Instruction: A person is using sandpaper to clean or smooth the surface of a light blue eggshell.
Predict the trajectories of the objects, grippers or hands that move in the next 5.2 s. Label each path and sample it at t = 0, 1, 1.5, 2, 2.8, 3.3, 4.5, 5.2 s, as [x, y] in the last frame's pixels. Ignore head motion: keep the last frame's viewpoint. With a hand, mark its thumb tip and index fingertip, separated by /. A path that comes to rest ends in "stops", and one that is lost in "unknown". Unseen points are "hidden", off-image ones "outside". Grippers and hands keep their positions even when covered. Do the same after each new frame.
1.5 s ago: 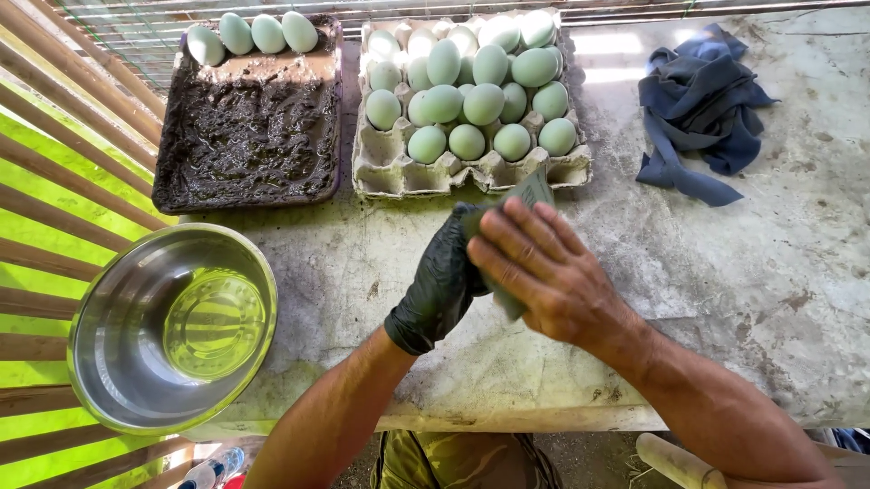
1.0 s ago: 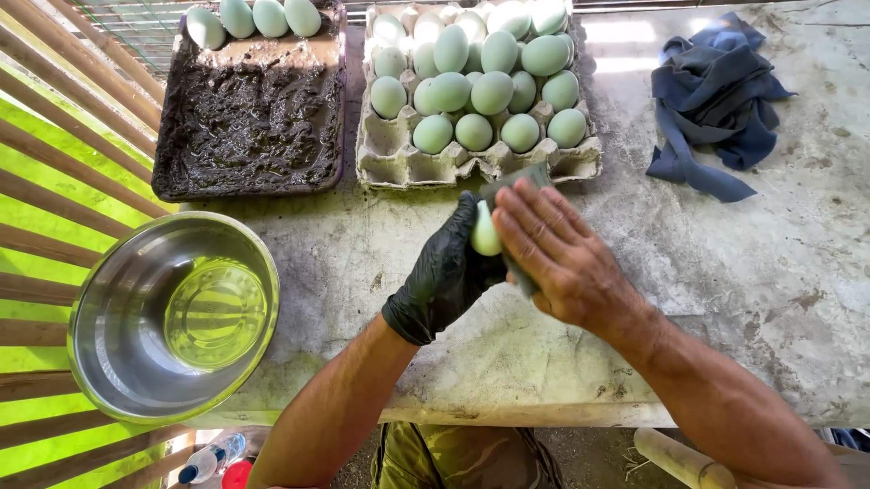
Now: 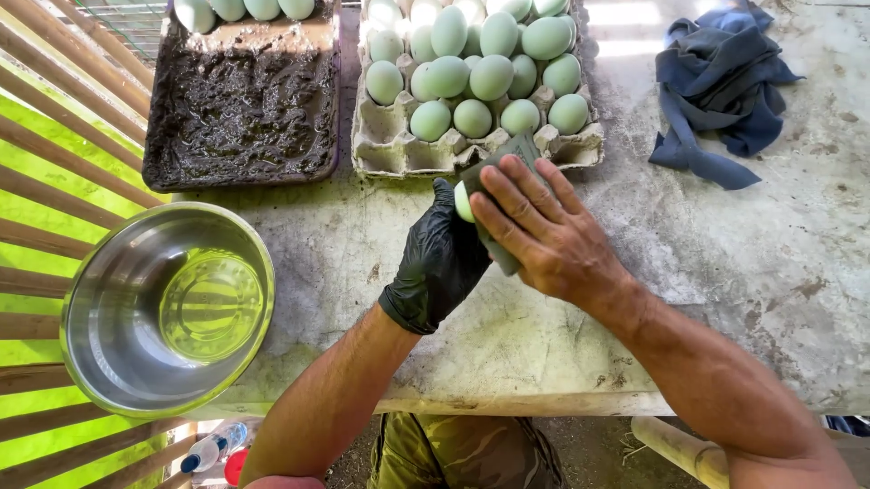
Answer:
dark gray sandpaper sheet: [503, 197] [503, 202] [493, 212] [495, 213] [498, 196] [502, 215] [501, 202] [504, 213]
light blue egg: [473, 202] [470, 216] [470, 219] [467, 217] [468, 217] [474, 216] [473, 216] [482, 223]
left hand: [478, 191]/[502, 176] [444, 174]/[489, 174] [413, 166]/[484, 183] [420, 161]/[481, 180] [434, 169]/[479, 190] [451, 166]/[485, 184] [429, 174]/[473, 197] [440, 175]/[487, 197]
right hand: [492, 240]/[464, 200] [507, 239]/[467, 206] [494, 249]/[474, 204] [497, 256]/[471, 215] [498, 240]/[460, 209] [504, 245]/[475, 200] [506, 234]/[469, 206] [503, 248]/[490, 182]

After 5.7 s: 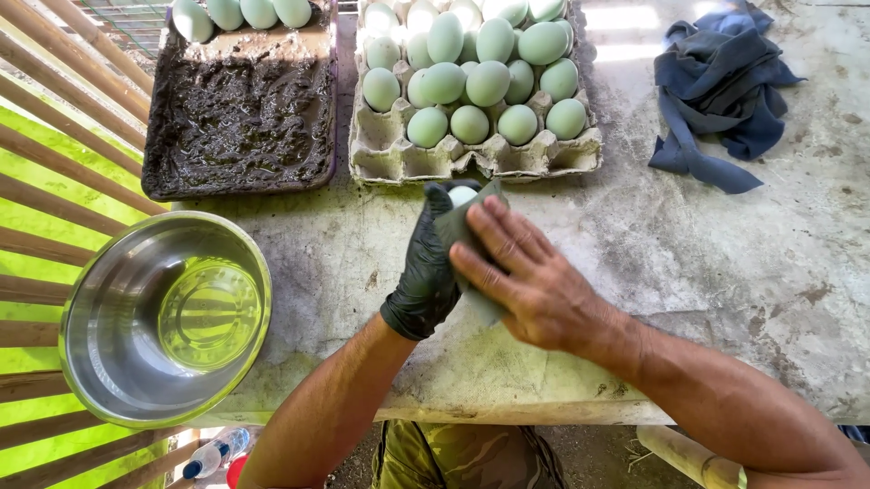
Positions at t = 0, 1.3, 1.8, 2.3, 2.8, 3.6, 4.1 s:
dark gray sandpaper sheet: [473, 247] [478, 246] [505, 215] [492, 243] [488, 227] [491, 243] [495, 241]
light blue egg: [462, 205] [461, 200] [478, 221] [460, 231] [443, 218] [452, 224] [459, 228]
left hand: [452, 187]/[490, 207] [443, 174]/[481, 170] [439, 184]/[489, 182] [426, 188]/[484, 214] [396, 188]/[468, 193] [406, 195]/[480, 190] [414, 189]/[481, 203]
right hand: [477, 289]/[449, 250] [486, 280]/[447, 254] [512, 235]/[497, 185] [492, 278]/[456, 249] [500, 264]/[453, 236] [494, 280]/[458, 248] [493, 267]/[463, 230]

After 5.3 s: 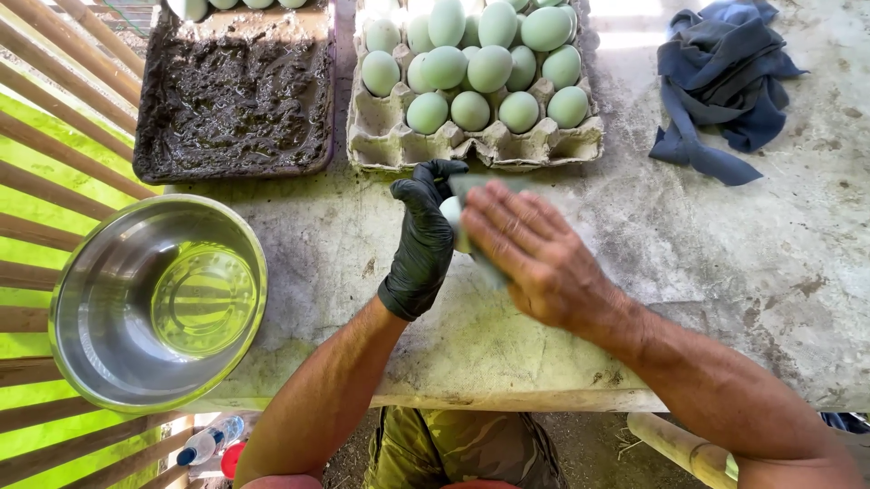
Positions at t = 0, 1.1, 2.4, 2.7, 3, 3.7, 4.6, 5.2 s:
dark gray sandpaper sheet: [489, 224] [486, 238] [525, 180] [521, 183] [521, 187] [515, 216] [511, 191] [512, 200]
light blue egg: [457, 221] [465, 240] [471, 194] [474, 193] [482, 193] [479, 188] [479, 192] [471, 189]
left hand: [392, 183]/[463, 167] [400, 179]/[478, 162] [515, 216]/[485, 159] [449, 168]/[478, 147] [471, 179]/[488, 155] [477, 195]/[490, 151] [461, 177]/[483, 156] [455, 165]/[486, 146]
right hand: [485, 256]/[458, 216] [486, 248]/[468, 207] [529, 212]/[483, 171] [531, 211]/[488, 169] [530, 209]/[494, 164] [504, 240]/[473, 200] [505, 216]/[481, 171] [504, 227]/[476, 184]

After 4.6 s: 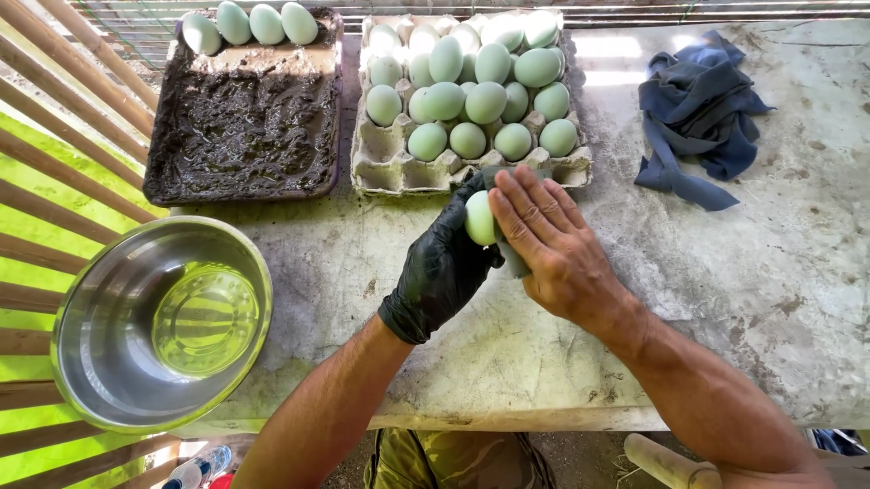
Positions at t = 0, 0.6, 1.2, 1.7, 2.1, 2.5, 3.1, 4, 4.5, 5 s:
dark gray sandpaper sheet: [514, 217] [515, 225] [506, 232] [518, 221] [521, 238] [507, 244] [518, 229] [487, 250] [500, 239] [487, 239]
light blue egg: [483, 217] [476, 214] [481, 203] [479, 205] [476, 197] [486, 199] [481, 219] [471, 209] stops
left hand: [466, 203]/[486, 184] [462, 192]/[490, 175] [472, 224]/[488, 199] [484, 206]/[482, 176] [480, 205]/[468, 169] [474, 201]/[480, 168] [474, 203]/[494, 186] [464, 196]/[489, 186] [472, 211]/[483, 186] [452, 208]/[472, 190]
right hand: [507, 241]/[486, 198] [507, 251]/[481, 210] [500, 268]/[469, 229] [516, 238]/[500, 191] [517, 252]/[501, 208] [508, 270]/[483, 232] [515, 252]/[494, 209] [490, 280]/[457, 247] [492, 270]/[461, 234] [481, 279]/[452, 245]

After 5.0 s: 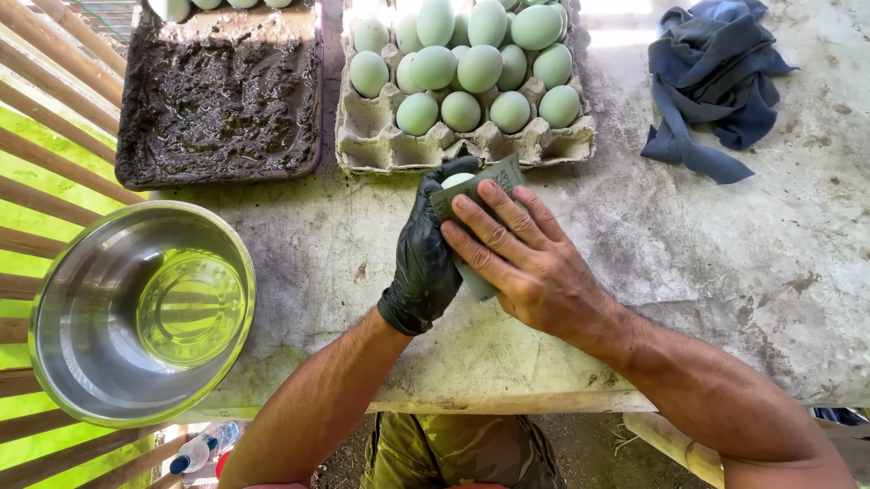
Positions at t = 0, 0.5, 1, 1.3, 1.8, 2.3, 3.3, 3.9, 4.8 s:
dark gray sandpaper sheet: [480, 220] [488, 230] [518, 213] [516, 207] [514, 219] [515, 209] [492, 223] [496, 227] [507, 219]
light blue egg: [459, 187] [449, 188] [438, 182] [441, 185] [489, 207] [501, 214] [482, 178] [473, 174] [477, 218]
left hand: [443, 187]/[464, 167] [450, 179]/[457, 155] [434, 173]/[432, 145] [443, 178]/[441, 147] [493, 204]/[496, 177] [537, 231]/[519, 179] [479, 189]/[476, 152] [452, 174]/[467, 150] [517, 213]/[501, 186]
right hand: [475, 263]/[442, 227] [481, 248]/[466, 204] [492, 245]/[449, 214] [489, 242]/[445, 220] [516, 223]/[491, 175] [522, 232]/[499, 181] [492, 262]/[486, 203] [490, 252]/[483, 190] [500, 250]/[488, 197]

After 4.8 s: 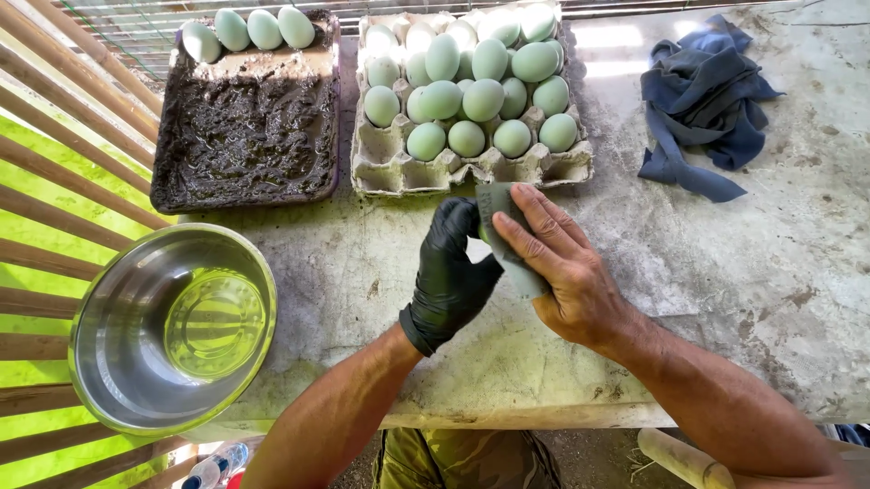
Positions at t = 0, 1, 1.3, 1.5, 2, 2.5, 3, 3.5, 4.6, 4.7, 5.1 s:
dark gray sandpaper sheet: [511, 239] [535, 271] [535, 284] [536, 288] [532, 299] [526, 309] [521, 305] [512, 303] [529, 309] [530, 309] [528, 321]
light blue egg: [484, 239] [436, 192] [222, 17] outside [172, 52] [191, 61] [192, 68] hidden [200, 68] stops
light blue egg: [483, 101] [483, 101] [483, 101] [483, 101] [483, 101] [483, 101] [483, 101] [483, 101] [505, 66] [517, 68] [472, 179]
left hand: [520, 233]/[505, 209] [469, 194]/[428, 144] [275, 36]/outside [195, 6]/outside [182, 77]/[169, 35] [176, 61]/[171, 45] [161, 49]/[174, 59] outside [516, 96]/[519, 39] [537, 94]/[533, 18] [455, 156]/[472, 134]
right hand: [506, 268]/[493, 220] [547, 225]/[539, 257] [529, 242]/[535, 274] [526, 248]/[537, 279] [521, 257]/[514, 277] [516, 268]/[505, 271] [514, 268]/[510, 280] [500, 290]/[494, 278] [511, 291]/[503, 290] [510, 295]/[502, 294] [506, 311]/[504, 310]

